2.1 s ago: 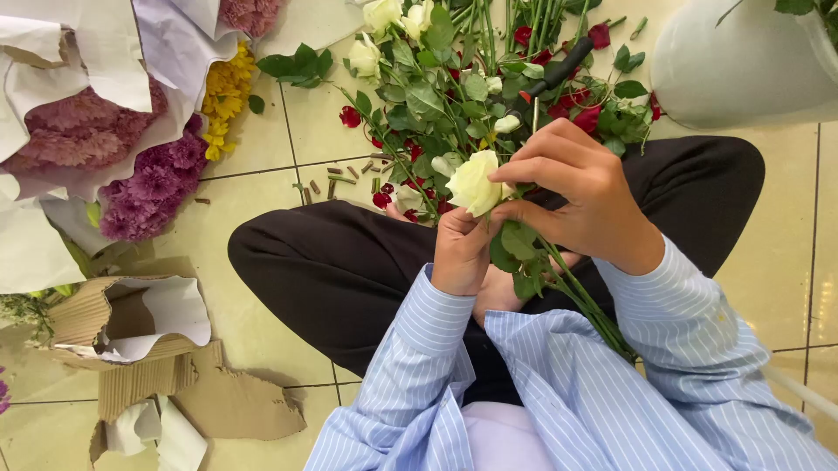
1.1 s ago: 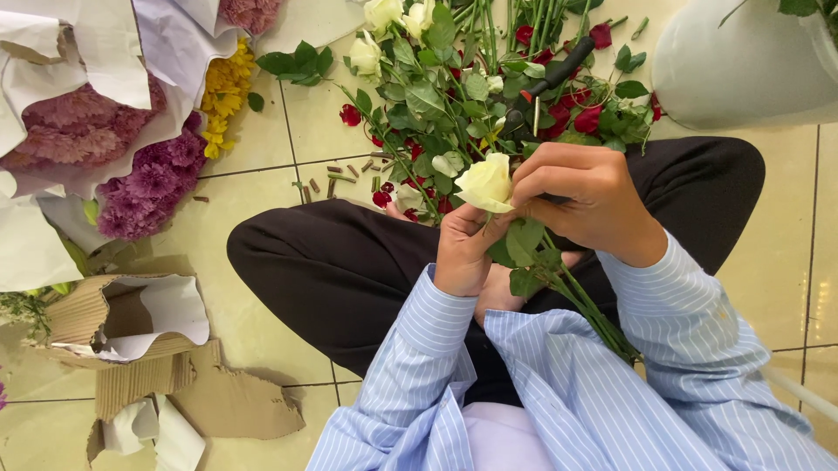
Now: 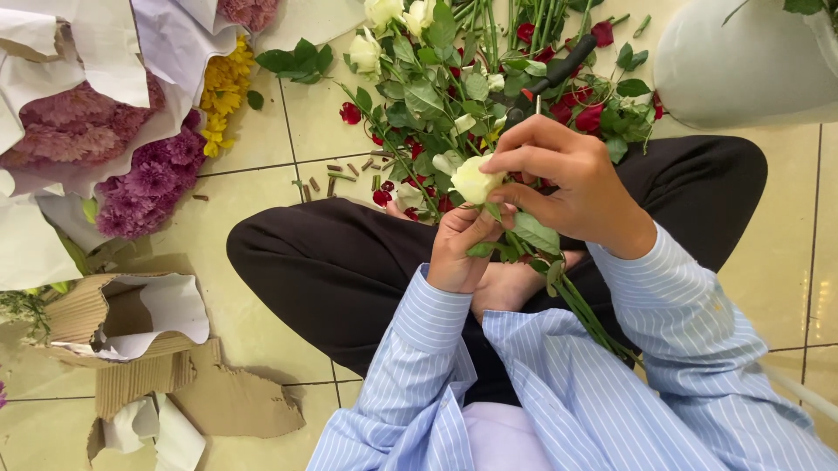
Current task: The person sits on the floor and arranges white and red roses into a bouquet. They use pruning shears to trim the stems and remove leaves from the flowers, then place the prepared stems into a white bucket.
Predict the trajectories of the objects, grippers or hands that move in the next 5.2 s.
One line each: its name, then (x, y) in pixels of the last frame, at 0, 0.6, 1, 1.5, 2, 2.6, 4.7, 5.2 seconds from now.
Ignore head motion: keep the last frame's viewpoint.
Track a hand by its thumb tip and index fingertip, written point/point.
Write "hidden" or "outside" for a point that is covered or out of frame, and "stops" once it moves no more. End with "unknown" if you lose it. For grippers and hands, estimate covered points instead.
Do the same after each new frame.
white rose with long stem: (477, 181) (467, 179) (472, 181) (464, 181) (479, 186) (442, 172) hidden hidden
left hand: (491, 211)/(507, 205) (483, 208)/(497, 209) (484, 210)/(496, 209) (479, 206)/(497, 205) (500, 217)/(501, 201) (465, 199)/(471, 190) (490, 180)/(476, 175) (488, 171)/(473, 160)
right hand: (489, 188)/(485, 168) (532, 153)/(539, 158) (493, 198)/(487, 166) (513, 168)/(532, 161) (483, 199)/(488, 188) (544, 206)/(533, 156) unknown

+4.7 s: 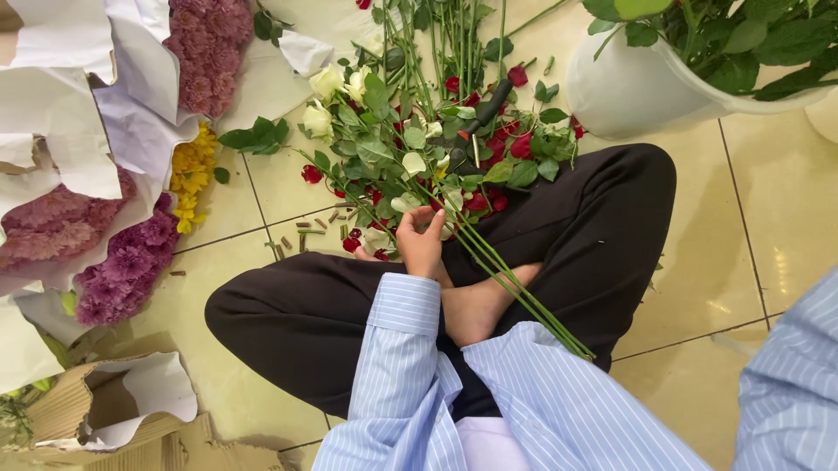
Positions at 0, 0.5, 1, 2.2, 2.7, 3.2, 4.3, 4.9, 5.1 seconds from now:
white rose with long stem: (317, 122) (317, 122) (312, 131) (359, 125) (418, 175) (434, 191) (407, 203) stops
left hand: (443, 211)/(430, 208) (439, 203)/(424, 196) (441, 208)/(417, 199) (362, 186)/(363, 172) (440, 216)/(450, 222) (448, 230)/(454, 230) (444, 229)/(446, 227) (435, 229)/(446, 226) (442, 233)/(444, 227)

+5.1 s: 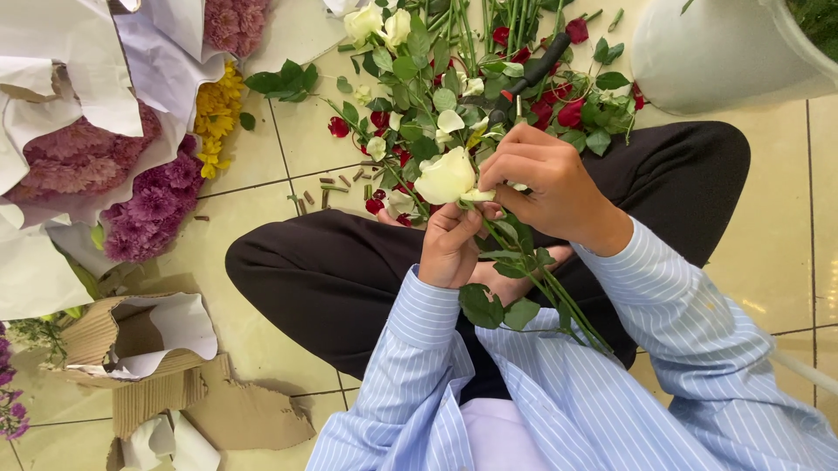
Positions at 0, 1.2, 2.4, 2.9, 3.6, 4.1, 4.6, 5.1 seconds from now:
white rose with long stem: (446, 178) (443, 173) (234, 217) (193, 40) outside hidden hidden hidden
white rose with long stem: (363, 24) (363, 24) (363, 24) (363, 24) (363, 24) (363, 24) (357, 28) (326, 50)
left hand: (479, 210)/(482, 205) (463, 209)/(472, 209) (283, 233)/(260, 195) (277, 213)/(255, 135) (338, 194)/(331, 145) (374, 165)/(382, 163) (409, 166)/(407, 164) (435, 154)/(422, 134)
right hand: (472, 180)/(484, 191) (479, 179)/(492, 173) (650, 167)/(613, 167) outside/(725, 6) outside (671, 90)/(687, 117) (517, 205)/(505, 189) (548, 235)/(535, 217)

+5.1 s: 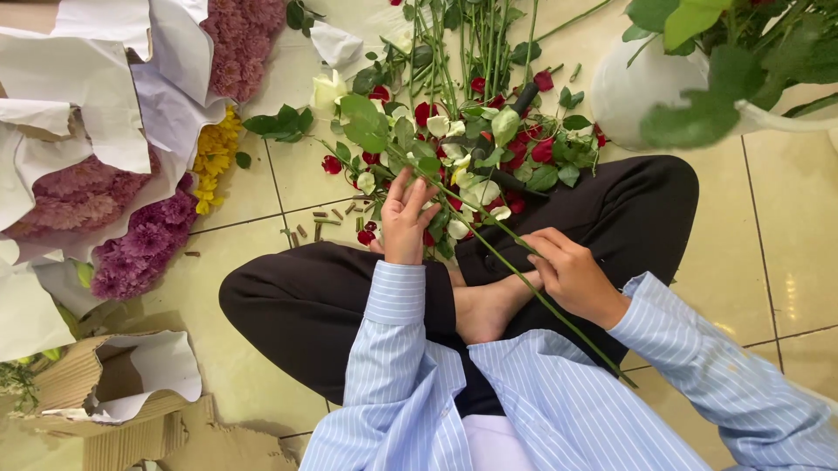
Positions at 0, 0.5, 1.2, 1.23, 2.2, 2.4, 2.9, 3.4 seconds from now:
white rose with long stem: (329, 93) (334, 169) (414, 177) (416, 177) (413, 174) (421, 179) (425, 185) (430, 184)
left hand: (423, 183)/(410, 167) (370, 182)/(373, 168) (462, 212)/(449, 177) (463, 213)/(450, 179) (445, 208)/(440, 200) (453, 214)/(449, 211) (454, 216)/(456, 215) (449, 218)/(458, 216)
right hand: (529, 254)/(516, 238) (606, 252)/(587, 240) (484, 219)/(474, 205) (475, 217)/(467, 202) (467, 166)/(467, 144) (437, 191)/(436, 163) (454, 181)/(461, 184) (445, 192)/(449, 173)

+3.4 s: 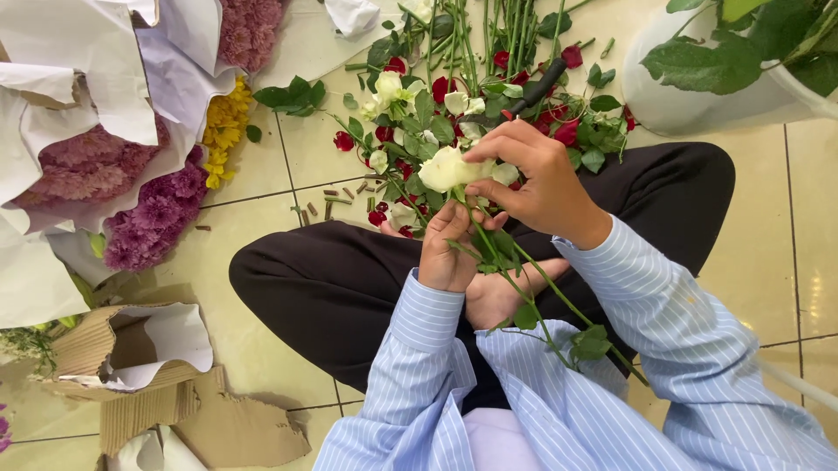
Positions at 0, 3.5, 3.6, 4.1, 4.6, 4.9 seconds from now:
white rose with long stem: (388, 86) (375, 73) (375, 63) (390, 0) (409, 135) (476, 160)
left hand: (465, 206)/(474, 205) (552, 198)/(548, 189) (556, 197)/(550, 189) (549, 215)/(544, 174) (438, 162)/(446, 162) (499, 199)/(491, 198)
right hand: (463, 181)/(467, 161) outside (689, 219)/(691, 181) (600, 272)/(591, 264) (655, 325)/(654, 318) (533, 204)/(538, 178)

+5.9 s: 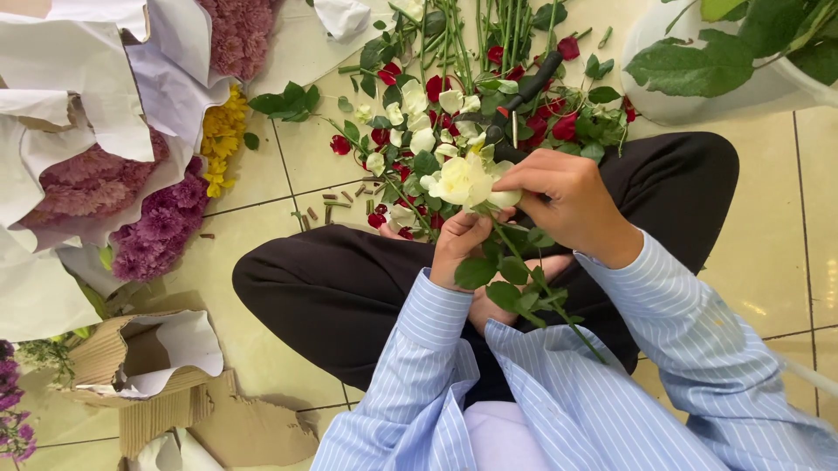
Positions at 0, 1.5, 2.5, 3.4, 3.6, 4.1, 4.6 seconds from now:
white rose with long stem: (465, 181) (466, 173) (436, 172) hidden hidden hidden hidden
left hand: (490, 215)/(494, 213) (490, 211)/(486, 208) (464, 207)/(467, 203) (527, 228)/(524, 216) (526, 228)/(524, 218) (524, 226)/(521, 219) (513, 221)/(510, 218)
right hand: (503, 185)/(500, 192) (510, 180)/(512, 161) (553, 196)/(531, 200) unknown

